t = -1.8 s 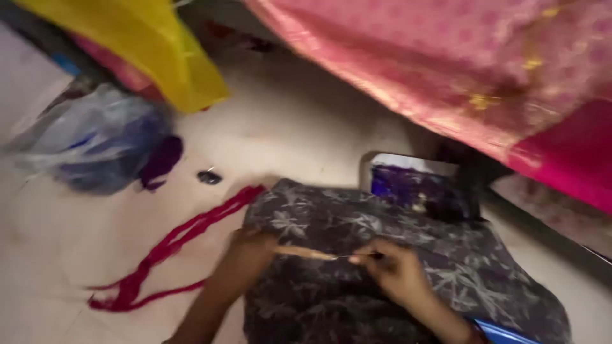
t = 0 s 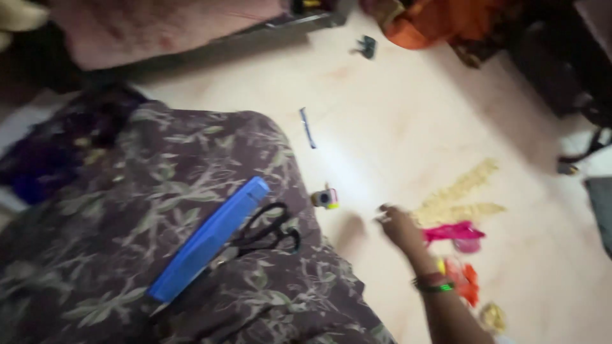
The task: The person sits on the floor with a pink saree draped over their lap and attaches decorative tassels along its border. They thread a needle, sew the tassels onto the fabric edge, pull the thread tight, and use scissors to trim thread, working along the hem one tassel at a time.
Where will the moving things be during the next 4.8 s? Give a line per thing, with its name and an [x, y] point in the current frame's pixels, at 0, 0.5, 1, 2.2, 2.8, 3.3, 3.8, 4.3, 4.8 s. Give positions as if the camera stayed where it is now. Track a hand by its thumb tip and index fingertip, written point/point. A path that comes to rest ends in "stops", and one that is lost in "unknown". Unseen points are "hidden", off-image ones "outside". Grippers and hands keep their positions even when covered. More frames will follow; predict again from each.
blue comb: [208, 239] [208, 239] [208, 239] [197, 254] [365, 119] [317, 121] [262, 148] [283, 108] [218, 197]
pink thread bundle with needle: [451, 231] [451, 231] [397, 171] outside [225, 131] [238, 208] [218, 200] [207, 195] [203, 192]
right hand: [377, 220]/[380, 213] [397, 221]/[398, 223] [451, 151]/[450, 154] [247, 212]/[231, 193] [371, 140]/[377, 144] [322, 152]/[323, 151] [315, 169]/[316, 168] [302, 150]/[304, 150] [279, 187]/[273, 175]

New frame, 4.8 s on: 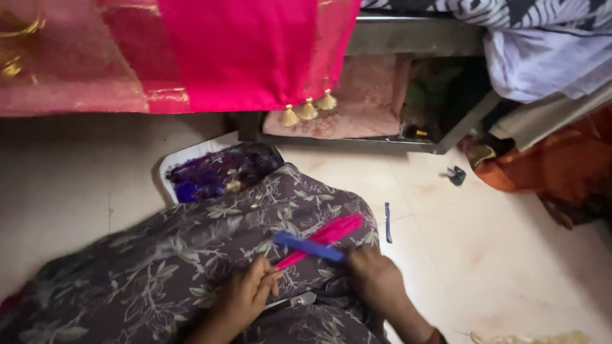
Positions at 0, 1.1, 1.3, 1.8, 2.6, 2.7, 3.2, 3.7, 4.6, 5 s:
blue comb: [314, 248] [339, 214] [367, 199] [321, 237] [380, 204] [401, 209] [365, 215] [400, 218] [382, 216] [396, 216]
pink thread bundle with needle: [321, 239] [313, 248] [317, 246] [317, 245] [313, 241] [313, 245] [313, 244] [308, 244] [310, 246] [311, 241]
left hand: [273, 274]/[269, 277] [271, 282]/[270, 284] [271, 279]/[267, 283] [268, 279]/[265, 283] [264, 279]/[263, 282] [262, 279]/[261, 281] [260, 277]/[258, 281] [260, 281]/[258, 284] [258, 282]/[254, 286] [249, 273]/[248, 276]
right hand: [365, 261]/[363, 249] [375, 242]/[377, 232] [376, 241]/[381, 233] [369, 259]/[360, 250] [394, 238]/[395, 238] [404, 236]/[406, 236] [395, 254]/[393, 249] [402, 245]/[403, 244] [397, 257]/[398, 253] [405, 243]/[405, 241]

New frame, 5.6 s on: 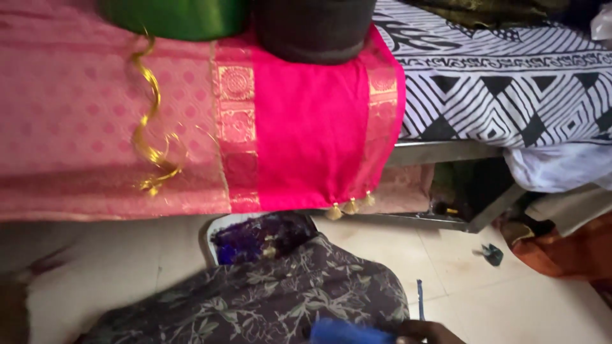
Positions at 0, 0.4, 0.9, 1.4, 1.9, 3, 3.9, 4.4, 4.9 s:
blue comb: [352, 333] hidden hidden hidden hidden hidden outside stops
black-handled scissors: outside outside outside outside outside outside outside outside [412, 316]
pink thread bundle with needle: [339, 288] [345, 270] [357, 237] hidden hidden hidden hidden hidden hidden
left hand: [110, 255]/[107, 259] [298, 309]/[287, 300] [319, 275]/[315, 285] [323, 219]/[320, 206] [335, 236]/[332, 221] [328, 226]/[338, 238] [356, 215]/[355, 219] [365, 217]/[367, 219] [368, 224]/[368, 219]
right hand: [400, 327]/[399, 319] [308, 304]/[300, 290] [424, 181]/[420, 178] [366, 236]/[364, 229] [356, 237]/[352, 234] [354, 250]/[337, 233] unknown

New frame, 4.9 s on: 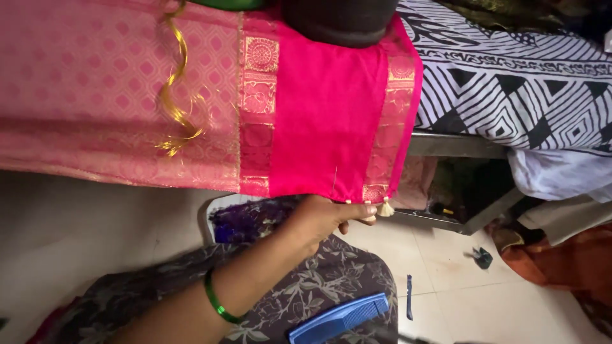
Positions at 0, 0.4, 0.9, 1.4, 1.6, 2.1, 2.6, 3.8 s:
black-handled scissors: [417, 293] [465, 260] [461, 249] [455, 246] [453, 246] hidden hidden hidden
pink thread bundle with needle: hidden hidden hidden hidden hidden [314, 211] hidden [340, 214]
left hand: [369, 211]/[369, 206] [364, 211]/[362, 207] [361, 208]/[358, 203] [362, 206]/[356, 201] [362, 204]/[356, 201] [313, 173]/[322, 192] [336, 204]/[342, 205] [336, 198]/[348, 196]
right hand: outside [494, 305]/[496, 286] [489, 295]/[484, 264] [482, 293]/[480, 262] [472, 292]/[478, 270] [410, 318]/[409, 304] [351, 203]/[353, 190] [377, 179]/[376, 179]

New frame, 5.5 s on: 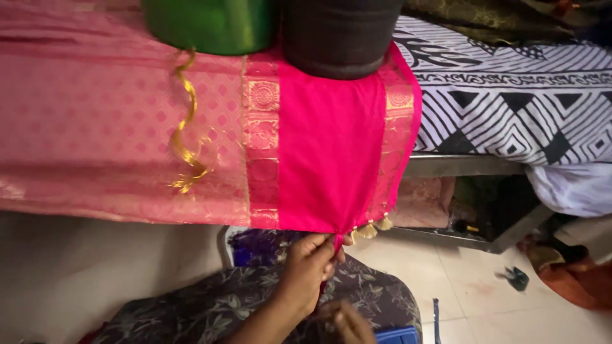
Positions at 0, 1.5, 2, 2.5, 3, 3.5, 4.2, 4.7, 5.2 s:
blue comb: [396, 335] [401, 249] [390, 277] [393, 240] [384, 262] [341, 335] outside stops
pink thread bundle with needle: [333, 256] [327, 268] [331, 253] [327, 273] [329, 244] [335, 240] [347, 269] [347, 259] [342, 266]
pink saree with gold border: [225, 134] [232, 130] [230, 128] [228, 126] [226, 130] [228, 129] [227, 134] [216, 137] [209, 133]
thin gold thread strand: hidden hidden hidden hidden hidden hidden hidden [318, 182] [323, 199]
left hand: [336, 241]/[347, 243] [340, 222]/[345, 231] [337, 223]/[342, 232] [335, 222]/[337, 229] [334, 222]/[336, 220] [334, 243]/[341, 245] [354, 240]/[354, 244] [357, 242]/[361, 245] [358, 247]/[355, 246]
right hand: [343, 311]/[334, 302] [399, 264]/[378, 241] [377, 274]/[365, 259] [380, 255]/[365, 241] [376, 264]/[359, 247] [357, 284]/[360, 259] [359, 250]/[346, 253] [328, 186]/[332, 176] [364, 243]/[363, 235]

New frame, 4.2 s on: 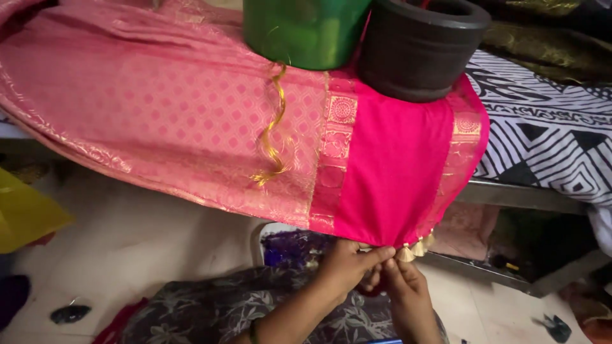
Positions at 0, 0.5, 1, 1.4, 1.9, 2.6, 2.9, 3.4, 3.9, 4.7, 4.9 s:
pink thread bundle with needle: [378, 279] [380, 269] [375, 275] [371, 280] [366, 281] [357, 282] [353, 283] hidden hidden hidden hidden
pink saree with gold border: [277, 139] [270, 140] [266, 136] [281, 134] [284, 139] [286, 140] [284, 143] [285, 124] [287, 136] [290, 138] [281, 132]
thin gold thread strand: hidden [370, 189] [366, 207] [374, 227] [383, 250] [369, 281] [394, 258] [354, 232] [372, 237] [364, 235] [376, 249]
left hand: [389, 251]/[387, 256] [391, 253]/[395, 257] [394, 258]/[390, 257] [381, 248]/[383, 251] [386, 255]/[390, 258] [384, 249]/[388, 258] [378, 259]/[378, 261] [371, 247]/[376, 243] [376, 255]/[374, 251] stops
right hand: [390, 263]/[377, 264] [379, 194]/[385, 185] [402, 254]/[402, 246] [494, 314]/[484, 306] [405, 305]/[394, 270] [380, 302]/[385, 270] [411, 260]/[405, 251] [364, 241]/[353, 229] [376, 235]/[378, 227] [377, 242]/[371, 235] [380, 247]/[380, 240]

